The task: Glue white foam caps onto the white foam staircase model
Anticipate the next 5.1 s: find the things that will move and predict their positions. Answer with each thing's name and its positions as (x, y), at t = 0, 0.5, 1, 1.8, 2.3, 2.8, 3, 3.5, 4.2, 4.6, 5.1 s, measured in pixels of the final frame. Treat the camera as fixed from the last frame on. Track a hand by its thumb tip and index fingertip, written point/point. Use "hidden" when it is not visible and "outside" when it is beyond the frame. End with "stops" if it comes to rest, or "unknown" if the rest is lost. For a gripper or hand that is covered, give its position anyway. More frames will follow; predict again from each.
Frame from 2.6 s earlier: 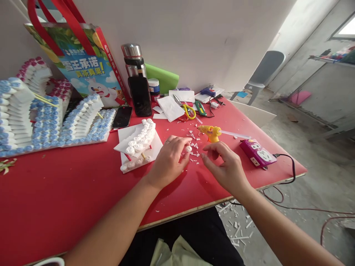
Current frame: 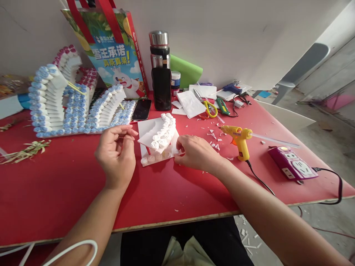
right hand: (180, 155)/(182, 152) (180, 157)/(182, 152) (182, 155)/(176, 149) (180, 154)/(175, 153) (179, 155)/(174, 153) (198, 135)/(191, 133) (194, 138)/(188, 136) (180, 158)/(179, 141) (178, 157)/(179, 142) (177, 157)/(177, 144) (176, 159)/(175, 146)

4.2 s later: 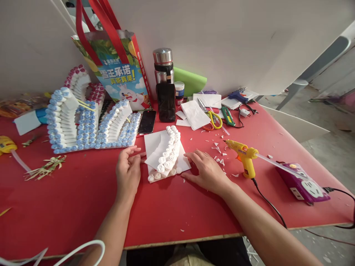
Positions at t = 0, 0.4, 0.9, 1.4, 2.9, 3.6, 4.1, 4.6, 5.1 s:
white foam staircase model: (165, 153) (165, 153) (165, 153) (165, 153) (123, 152) (127, 149) (125, 149) (124, 149) (122, 150)
bunch of white scraps: (219, 154) (219, 154) (219, 154) (219, 154) (219, 154) (219, 154) (219, 154) (219, 154) (226, 160)
left hand: (140, 155)/(138, 148) (139, 154)/(137, 149) (138, 155)/(135, 150) (133, 155)/(131, 151) (110, 142)/(102, 137) (115, 140)/(112, 135) unknown
right hand: (184, 173)/(185, 158) (183, 174)/(183, 160) (182, 176)/(181, 162) (179, 181)/(177, 170) (173, 189)/(177, 158) (156, 161)/(156, 142) (201, 172)/(192, 166) (152, 178)/(154, 157) (185, 156)/(203, 141)

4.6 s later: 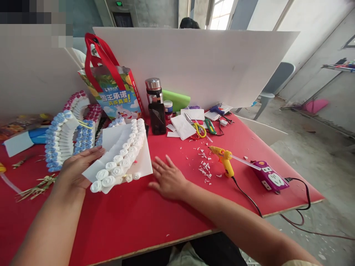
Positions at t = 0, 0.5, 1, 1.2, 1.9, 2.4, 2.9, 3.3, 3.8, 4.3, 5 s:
white foam staircase model: (123, 160) (122, 161) (124, 160) (128, 160) (129, 161) (132, 161) (132, 162) (133, 160) (134, 162) (138, 162) (150, 171)
bunch of white scraps: (205, 167) (210, 163) (213, 160) (213, 162) (214, 170) (214, 176) hidden hidden hidden hidden hidden
right hand: (148, 185)/(149, 166) (177, 163)/(192, 149) (182, 160)/(193, 148) (177, 169)/(188, 154) (191, 169)/(202, 157) (178, 175)/(182, 159) (205, 190)/(207, 171) (284, 259)/(285, 256) (173, 185)/(182, 163) (234, 245)/(247, 224) (212, 210)/(203, 196)

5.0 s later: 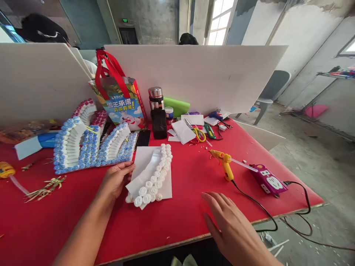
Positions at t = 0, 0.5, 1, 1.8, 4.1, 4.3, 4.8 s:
white foam staircase model: (151, 174) (125, 163) stops
thin white paper sheet: (184, 131) (184, 131) (184, 131) (179, 132) (173, 162) (181, 170) (184, 169)
stack of white paper sheets: hidden hidden hidden (178, 134) (181, 173) (186, 178) (199, 182)
left hand: (132, 165)/(129, 162) (112, 158)/(111, 155) (132, 159)/(133, 152) (179, 175)/(185, 174) (171, 162)/(171, 154) stops
right hand: (211, 212)/(202, 198) (195, 197)/(188, 193) (189, 142)/(185, 134) (186, 137)/(186, 136) (183, 166)/(190, 176) (180, 151)/(182, 154) (181, 155)/(179, 155)

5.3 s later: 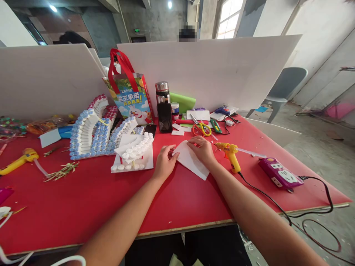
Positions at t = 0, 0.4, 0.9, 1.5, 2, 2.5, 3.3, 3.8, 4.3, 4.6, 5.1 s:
thin white paper sheet: (191, 158) (185, 160) (183, 158) (187, 151) (185, 153) (187, 158) (184, 158) (189, 159) (188, 157) (187, 158) (191, 162)
left hand: (179, 152)/(178, 146) (175, 148)/(175, 149) (173, 148)/(174, 147) (178, 139)/(177, 141) (173, 145)/(174, 142) (170, 146)/(170, 146) (174, 144)/(174, 143) (179, 147)/(178, 147) (175, 147)/(178, 145) (177, 146)/(178, 146) (180, 148)/(180, 147)
right hand: (188, 143)/(187, 143) (188, 141)/(186, 140) (192, 136)/(193, 137) (186, 144)/(188, 148) (187, 144)/(184, 142) (188, 148)/(182, 147) (187, 141)/(184, 138) (184, 149)/(181, 146) (188, 147)/(183, 146) (188, 150)/(181, 149) (185, 152)/(181, 155)

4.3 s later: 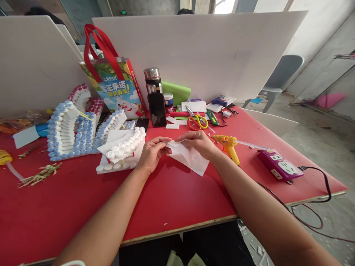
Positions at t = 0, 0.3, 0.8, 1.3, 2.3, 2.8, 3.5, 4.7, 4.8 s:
thin white paper sheet: (183, 153) (182, 153) (186, 158) (182, 155) (179, 153) (181, 150) (176, 151) stops
left hand: (168, 143)/(171, 140) (170, 141)/(172, 141) (174, 144)/(174, 142) (173, 143)/(174, 144) (178, 149)/(178, 149) (176, 149)/(179, 148) (177, 147)/(176, 156) (174, 148)/(172, 154) (174, 147)/(173, 154)
right hand: (183, 142)/(177, 141) (182, 145)/(175, 144) (179, 147)/(175, 151) (182, 150)/(176, 152) (175, 151)/(181, 157) (178, 147)/(181, 152) (181, 151)/(189, 154) (180, 149)/(183, 153) (179, 148)/(180, 151)

